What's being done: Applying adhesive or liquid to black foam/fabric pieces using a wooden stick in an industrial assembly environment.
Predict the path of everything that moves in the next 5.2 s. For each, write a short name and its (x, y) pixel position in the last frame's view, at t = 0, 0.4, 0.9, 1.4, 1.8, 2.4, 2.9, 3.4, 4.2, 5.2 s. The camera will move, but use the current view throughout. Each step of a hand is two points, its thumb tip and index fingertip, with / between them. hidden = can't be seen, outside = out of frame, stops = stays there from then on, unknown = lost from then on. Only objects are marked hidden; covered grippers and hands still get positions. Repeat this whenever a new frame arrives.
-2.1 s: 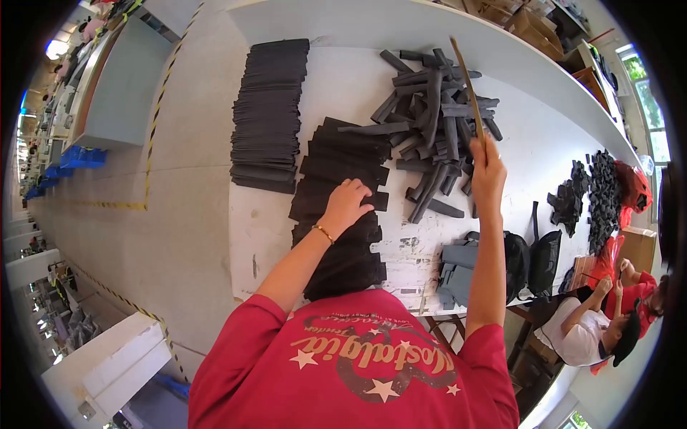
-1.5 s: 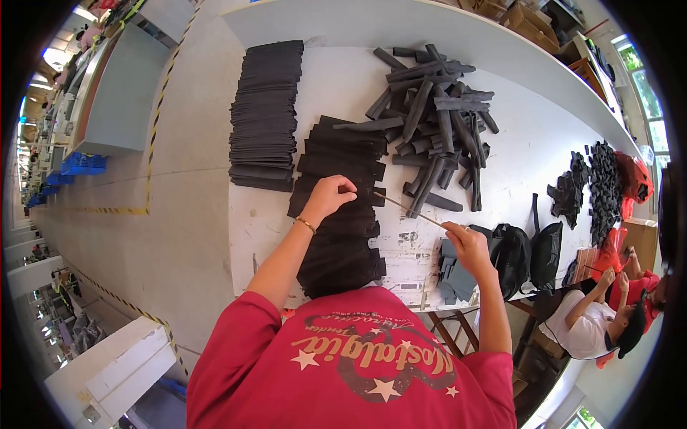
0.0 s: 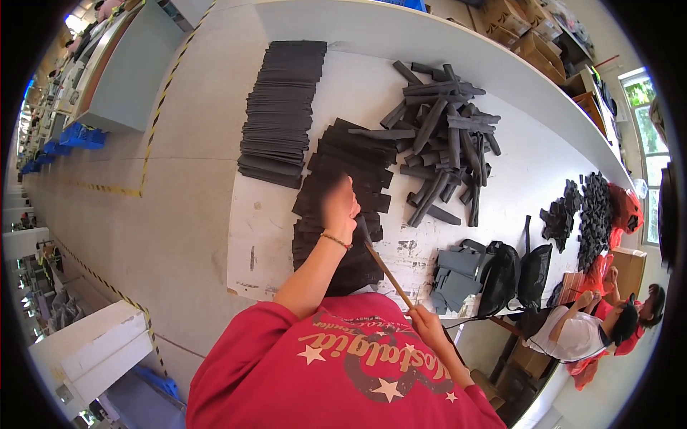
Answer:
long wooden stick: (389, 275) (381, 202) (389, 182) (524, 139) (461, 158) (468, 150) (410, 210) (411, 225) (363, 202) (398, 275)
dark fabric sleeve: (361, 223) (376, 212) (401, 230) (466, 206) (421, 226) (423, 211) hidden hidden hidden hidden
dark fabric sleeve: hidden hidden hidden hidden hidden hidden (359, 197) (361, 196) (362, 205) (365, 217)
left hand: (348, 177)/(349, 185) (360, 178)/(360, 185) (412, 236)/(413, 231) (383, 249)/(383, 264) (428, 209)/(428, 206) (412, 241)/(415, 246) (364, 198)/(364, 194) (368, 197)/(368, 194) (359, 183)/(352, 174) (352, 172)/(360, 179)
right hand: (413, 313)/(409, 315) (388, 254)/(399, 240) (411, 228)/(412, 226) (499, 199)/(493, 207) (435, 216)/(438, 218) (446, 192)/(446, 199) (440, 238)/(438, 234) (443, 248)/(442, 244) (387, 238)/(381, 232) (421, 319)/(426, 325)

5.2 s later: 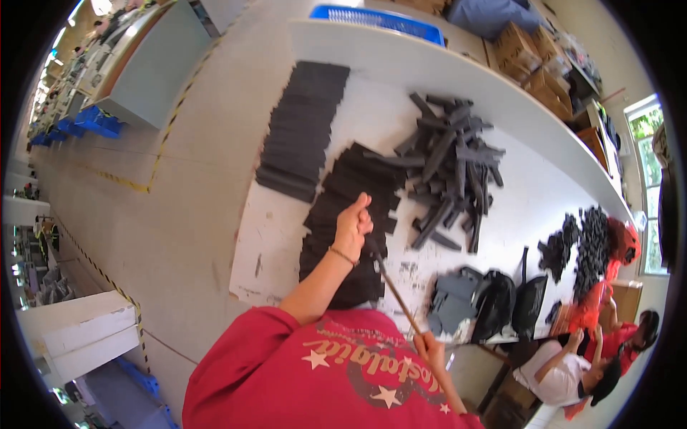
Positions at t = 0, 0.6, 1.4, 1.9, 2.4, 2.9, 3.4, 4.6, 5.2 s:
long wooden stick: (397, 295) (395, 213) (463, 174) (413, 231) (412, 238) (388, 245) (366, 267) (529, 182) (421, 233)
dark fabric sleeve: (370, 238) (399, 252) (472, 165) stops
dark fabric sleeve: hidden hidden hidden (362, 222) (364, 220) (370, 229) (354, 229) (457, 221) (422, 170)
left hand: (363, 195)/(369, 202) (403, 253)/(406, 247) (354, 217)/(350, 213) (359, 219)/(356, 215) (363, 216)/(364, 213) (381, 219)/(368, 200) (349, 200)/(351, 203) (406, 275)/(404, 282) (363, 219)/(363, 217)
right hand: (416, 338)/(421, 344) (404, 256)/(403, 254) (465, 210)/(463, 208) (445, 255)/(444, 252) (448, 263)/(447, 259) (393, 260)/(391, 259) (375, 286)/(371, 279) (492, 195)/(484, 200) (455, 259)/(452, 253)

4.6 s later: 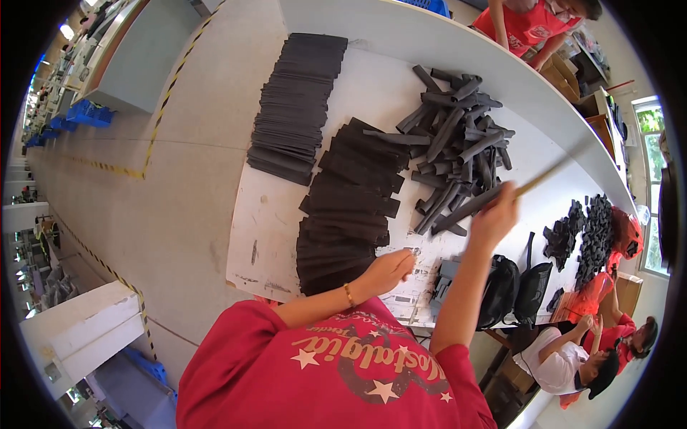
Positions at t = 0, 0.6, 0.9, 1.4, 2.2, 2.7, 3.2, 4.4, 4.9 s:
long wooden stick: (547, 174) (428, 218) (421, 226) (417, 232) (415, 229) (418, 238) (351, 197) (376, 303) (426, 168)
dark fabric sleeve: (468, 208) (430, 149) stops
dark fabric sleeve: hidden (368, 203) (367, 204) (363, 212) (362, 211) (366, 218) (352, 200) (323, 192) (397, 212)
left hand: (411, 264)/(408, 270) (365, 200)/(365, 197) (364, 202)/(364, 201) (368, 209)/(369, 206) (366, 216)/(366, 207) (376, 220)/(378, 213) (363, 200)/(370, 200) (297, 143)/(309, 155) (393, 196)/(388, 179)
right hand: (507, 183)/(498, 187) (463, 247)/(460, 240) (461, 250)/(457, 243) (456, 255)/(453, 248) (453, 255)/(454, 249) (444, 256)/(444, 249) (374, 247)/(374, 240) (409, 325)/(407, 324) (419, 221)/(416, 226)

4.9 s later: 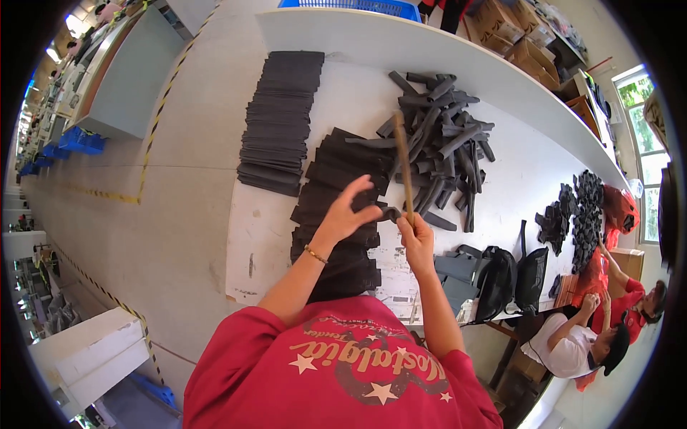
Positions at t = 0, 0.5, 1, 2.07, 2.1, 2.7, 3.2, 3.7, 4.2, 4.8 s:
long wooden stick: (405, 166) (516, 137) (477, 142) (439, 130) (442, 131) (446, 136) (464, 170) (400, 172) (392, 175) (339, 189)
stack of flat black fabric sleeves: (339, 214) (339, 214) (339, 214) (339, 214) (339, 214) (339, 214) (335, 221) (336, 239) (344, 258) (345, 260)
dark fabric sleeve: (381, 211) (455, 194) (423, 220) (414, 187) (414, 189) (422, 203) (429, 204) stops
dark gray fabric tube: (374, 143) (374, 143) (374, 143) (374, 143) (374, 143) (374, 143) (374, 143) (374, 143) (366, 216) (353, 215)
left hand: (375, 196)/(369, 181) (396, 259)/(390, 274) (433, 207)/(435, 215) (412, 189)/(409, 203) (411, 193)/(408, 207) (418, 199)/(417, 201) (362, 158)/(355, 119) (345, 205)/(329, 154) (343, 250)/(346, 207) (350, 259)/(358, 231)
right hand: (404, 218)/(401, 223) (495, 176)/(488, 180) (459, 185)/(454, 196) (424, 169)/(422, 175) (426, 169)/(424, 175) (434, 178)/(434, 188) (459, 205)/(465, 204) (408, 210)/(408, 207) (388, 209)/(393, 211) (356, 213)/(370, 216)

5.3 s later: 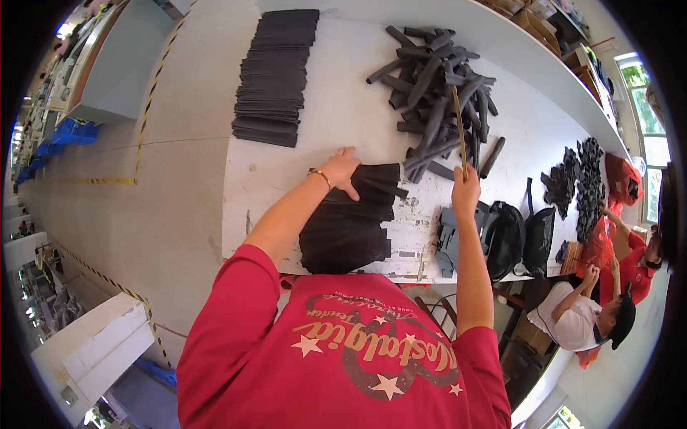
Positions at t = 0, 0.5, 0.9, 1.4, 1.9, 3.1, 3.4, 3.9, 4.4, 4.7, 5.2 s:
long wooden stick: (460, 132) (466, 182) (434, 184) (419, 191) (413, 150) (383, 183) (364, 173) (376, 224) (388, 221) (364, 213) (417, 117)
dark fabric sleeve: hidden hidden hidden (378, 187) (375, 184) (367, 162) (356, 163) (357, 181) (374, 174) (332, 147) (390, 174)
left hand: (353, 195)/(357, 161) (353, 217)/(354, 193) (346, 248)/(354, 206) (334, 262)/(356, 230) (355, 228)/(349, 224) (389, 202)/(390, 208) (355, 156)/(365, 155) (356, 150)/(358, 156) (349, 133)/(376, 146) (317, 124)/(332, 141) (349, 141)/(361, 151)
right hand: (458, 167)/(465, 166) (456, 218)/(454, 219) (430, 222)/(429, 222) (414, 229)/(415, 227) (402, 189)/(405, 193) (401, 209)/(395, 218) (385, 209)/(382, 217) (384, 246)/(385, 253) (395, 248)/(392, 262) (388, 263)/(388, 274) (395, 176)/(397, 179)

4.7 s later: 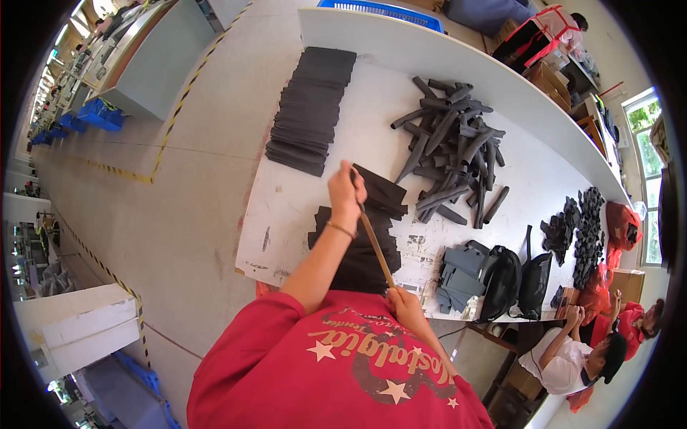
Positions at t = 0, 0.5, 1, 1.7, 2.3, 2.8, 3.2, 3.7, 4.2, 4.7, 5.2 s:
long wooden stick: (375, 242) (430, 160) (517, 129) (443, 149) (493, 140) (432, 222) (430, 217) (378, 188) (387, 255) (378, 265) (376, 217)
dark fabric sleeve: (353, 180) (402, 209) (449, 193) (405, 208) (451, 185) hidden hidden hidden hidden hidden hidden
dark fabric sleeve: (380, 182) (380, 182) (380, 182) (380, 182) (380, 182) (373, 186) (383, 182) (375, 193) (377, 209) (374, 205) (376, 221)
left hand: (343, 158)/(354, 175) (369, 177)/(379, 187) (410, 259)/(402, 274) (407, 192)/(407, 191) (353, 154)/(358, 163) (384, 187)/(384, 182) (386, 180)/(387, 177) (382, 189)/(390, 191) (365, 162)/(372, 170) (376, 156)/(378, 162) (366, 167)/(360, 180)
right hand: (392, 289)/(391, 300) (407, 211)/(408, 213) (473, 167)/(468, 181) (418, 204)/(416, 207) (474, 179)/(477, 176) (455, 254)/(455, 251) (457, 246)/(456, 243) (394, 230)/(397, 227) (401, 294)/(402, 297) (403, 309)/(400, 312) (385, 254)/(387, 251)

